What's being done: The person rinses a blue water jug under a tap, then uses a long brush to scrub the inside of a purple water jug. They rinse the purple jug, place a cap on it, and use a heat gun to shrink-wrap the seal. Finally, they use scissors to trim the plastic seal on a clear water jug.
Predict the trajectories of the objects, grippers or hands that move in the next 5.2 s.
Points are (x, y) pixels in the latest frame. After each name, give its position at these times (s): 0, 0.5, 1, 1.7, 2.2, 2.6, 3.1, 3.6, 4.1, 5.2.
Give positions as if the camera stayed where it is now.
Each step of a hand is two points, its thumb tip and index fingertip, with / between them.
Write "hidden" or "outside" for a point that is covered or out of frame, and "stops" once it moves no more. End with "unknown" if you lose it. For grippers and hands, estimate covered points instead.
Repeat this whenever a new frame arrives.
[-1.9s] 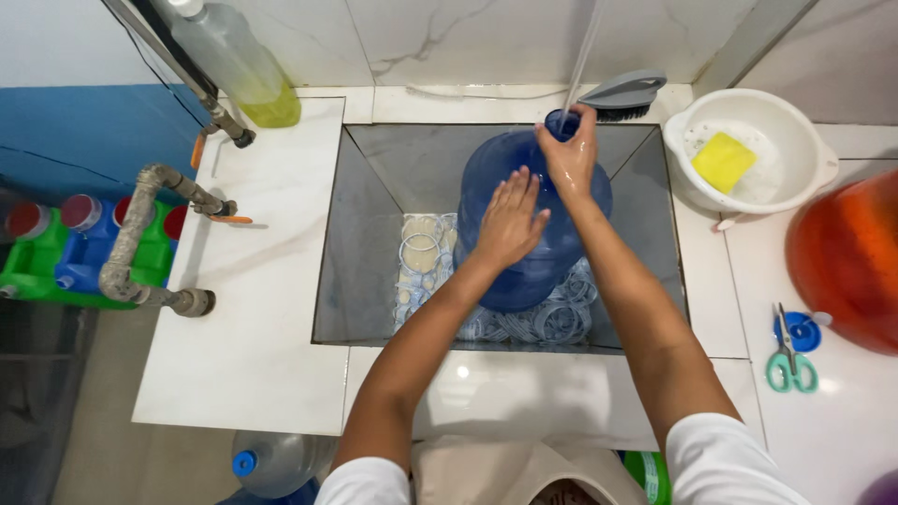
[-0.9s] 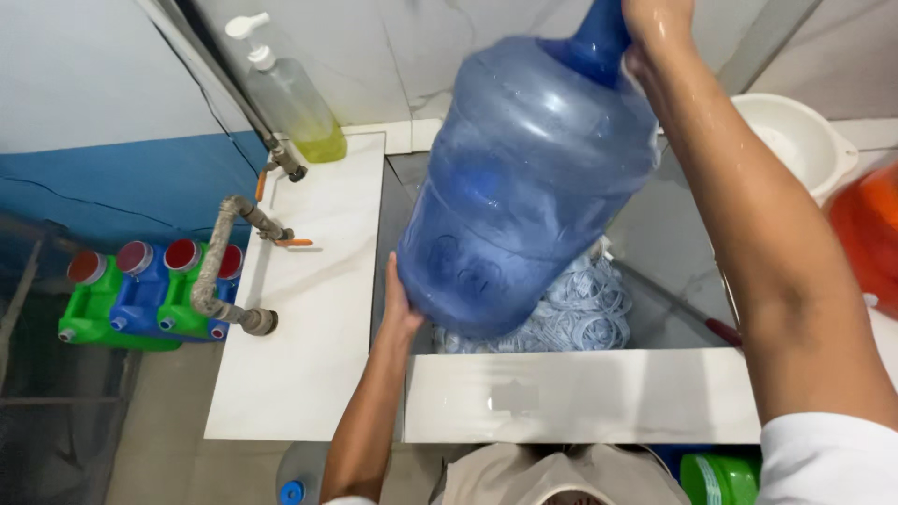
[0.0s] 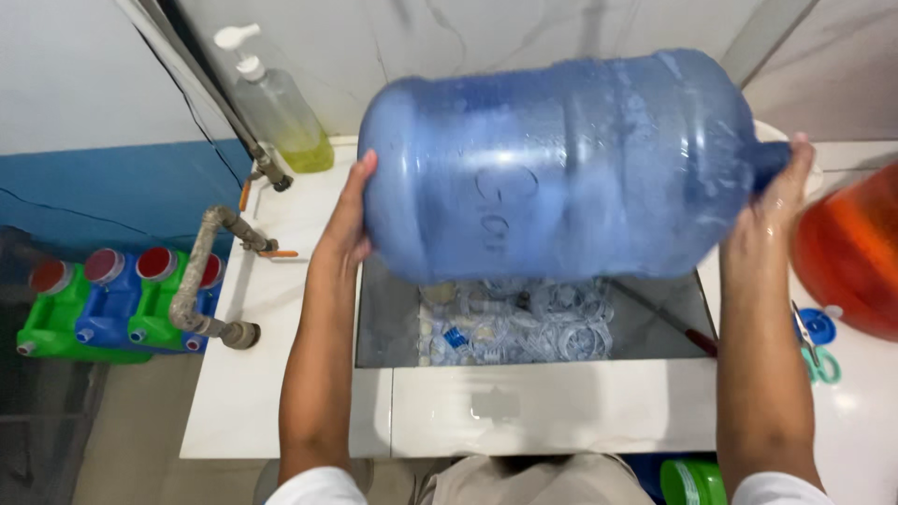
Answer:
blue water jug: (558, 171) (535, 240) (534, 266) (524, 239) (524, 268) (539, 276) (566, 279) (582, 305) (600, 309) (587, 310)
long metal-handled bottle brush: (657, 311) (657, 311) hidden hidden hidden (704, 299) (747, 413) (844, 430) (886, 438) (788, 317)
left hand: (374, 171)/(406, 181) (393, 188)/(415, 201) (400, 216)/(427, 228) (464, 226)/(434, 178) (538, 250)/(512, 222) (554, 263)/(528, 221) (608, 254)/(617, 210) (663, 313)/(683, 267) (797, 322)/(773, 335) (661, 335)/(672, 296)
right hand: (756, 176)/(738, 174) (730, 190)/(723, 192) (714, 200)/(710, 207) (526, 170)/(561, 143) (604, 283)/(614, 279) (659, 302)/(660, 296) (827, 490)/(811, 456) outside outside (659, 319)/(683, 316)

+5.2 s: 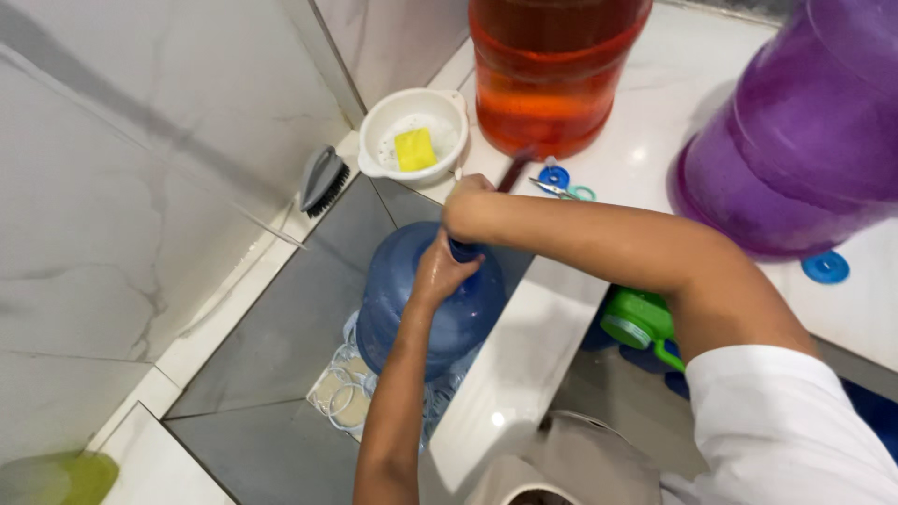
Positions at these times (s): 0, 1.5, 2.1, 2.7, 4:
blue water jug: (428, 302) (492, 325) (502, 313) (510, 291) (517, 268)
long metal-handled bottle brush: (502, 182) (693, 377) (725, 377) (692, 373) (700, 377)
left hand: (482, 261)/(459, 230) (679, 413)/(716, 386) (675, 399)/(717, 371) (664, 407)/(703, 385) (661, 382)/(706, 358)
right hand: (465, 257)/(475, 237) (720, 394)/(710, 392) (768, 410)/(753, 378) (786, 430)/(800, 445) (816, 449)/(826, 465)

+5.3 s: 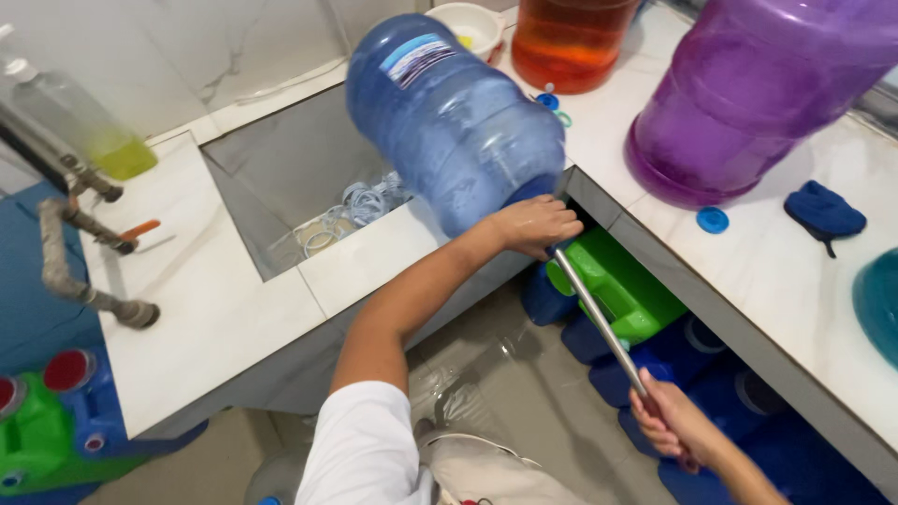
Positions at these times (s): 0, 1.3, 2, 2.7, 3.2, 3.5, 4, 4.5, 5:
blue water jug: (459, 129) (459, 129) (450, 133) (423, 152) (430, 145) (429, 148) (435, 138) (435, 134) (400, 120)
long metal-handled bottle brush: (575, 281) (602, 298) (573, 281) (572, 258) (604, 335) (586, 333) (609, 387) (623, 347) (611, 291)
left hand: (543, 254)/(566, 231) (553, 230)/(593, 196) (544, 255)/(573, 238) (552, 271)/(572, 239) (555, 267)/(567, 241) (544, 272)/(554, 247) (537, 275)/(565, 252) (551, 263)/(577, 236) (517, 129)/(516, 80)
right hand: (649, 369)/(647, 401) (698, 407)/(688, 432) (656, 364)/(661, 392) (610, 289)/(603, 266) (657, 432)/(666, 419) (543, 274)/(543, 280) (579, 305)/(578, 315) (600, 287)/(606, 301) (606, 211)/(598, 217)

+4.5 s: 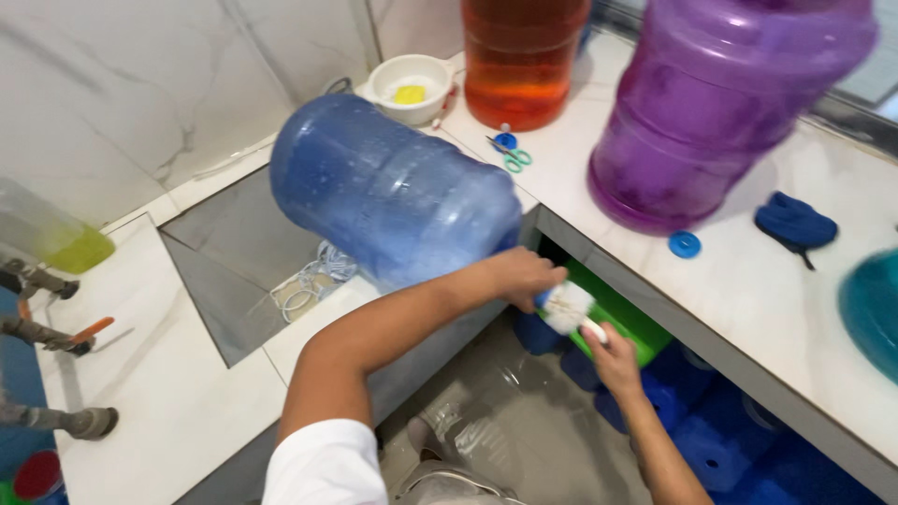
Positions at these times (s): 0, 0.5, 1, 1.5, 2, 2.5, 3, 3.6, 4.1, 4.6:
blue water jug: (396, 194) (353, 190) (250, 199) (296, 201) (398, 192) (404, 215) (368, 237) (341, 230) (360, 221) (321, 233)
long metal-handled bottle brush: (617, 386) (597, 328) (494, 196) (488, 203) (481, 210) stops
left hand: (530, 310)/(552, 280) (472, 188)/(464, 141) (238, 152)/(197, 136) (62, 215)/(82, 221) (330, 233)/(357, 236) (340, 256)/(364, 255) (159, 302)/(141, 317) (120, 273)/(139, 263) (336, 189)/(317, 171) (308, 191)/(272, 203)
right hand: (584, 329)/(592, 342) (579, 250)/(572, 256) (391, 182)/(390, 174) (390, 183)/(384, 193) (420, 120)/(433, 128) (417, 157)/(440, 163) (372, 193)/(393, 179) (316, 167)/(322, 170) (306, 147)/(304, 159) (318, 159)/(319, 166)

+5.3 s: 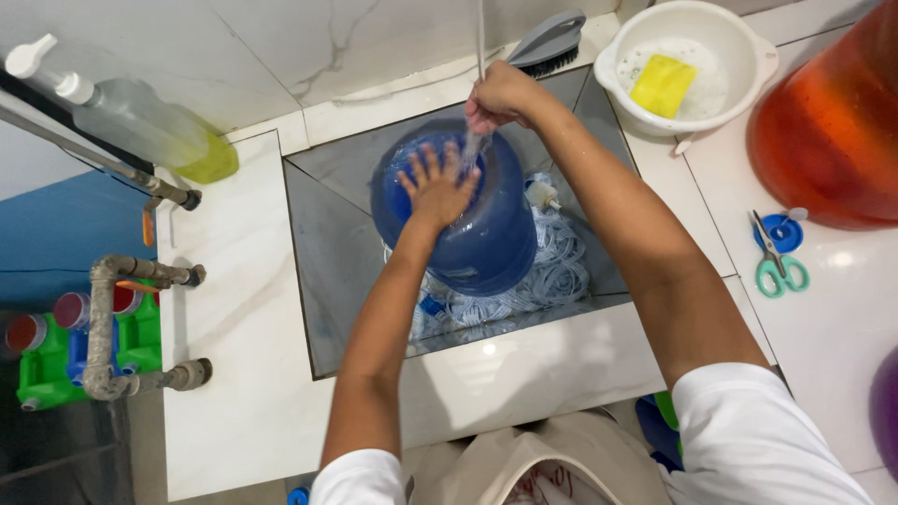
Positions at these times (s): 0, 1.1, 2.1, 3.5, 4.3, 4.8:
blue water jug: (457, 208) (449, 207) (448, 199) (476, 195) (474, 220) (519, 200)
left hand: (473, 174)/(446, 147) (456, 174)/(430, 151) (452, 153)/(418, 144) (433, 175)/(384, 154) (434, 184)/(398, 167) (345, 209)/(333, 204)
right hand: (475, 96)/(471, 109) (469, 105)/(465, 116) (474, 108)/(474, 122) (471, 97)/(466, 112) (487, 135)/(487, 126) (577, 159)/(603, 129)

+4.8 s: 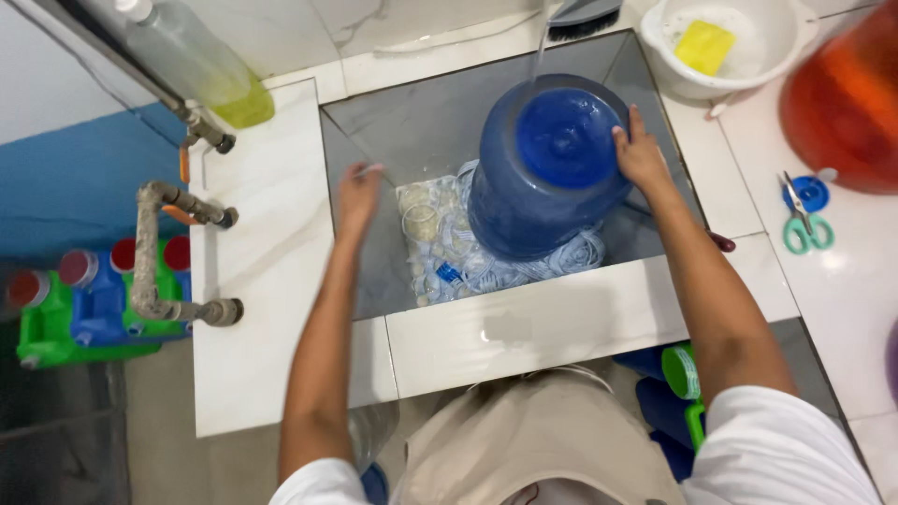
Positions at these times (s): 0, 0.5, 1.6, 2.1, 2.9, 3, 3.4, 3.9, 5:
blue water jug: (547, 166) (535, 152) (516, 174) (524, 63) (437, 30) (392, 6) (409, 12) (542, 143) (611, 209)
orange valve lever: (178, 215) (176, 208) (241, 223) (241, 223) (241, 223) (241, 223) (241, 223) hidden hidden
left hand: (381, 161)/(365, 158) (226, 209)/(181, 194) (437, 157)/(436, 160) (362, 84)/(397, 83) (425, 129)/(461, 125) (429, 133)/(463, 129) (428, 137)/(453, 132) (467, 62)/(411, 35) (805, 329)/(802, 316)
right hand: (609, 125)/(634, 97) (582, 101)/(626, 72) (555, 152)/(598, 111) (737, 16)/(702, 25) (581, 91)/(525, 100) (575, 87)/(537, 95) (752, 173)/(751, 167) (773, 230)/(774, 220) outside

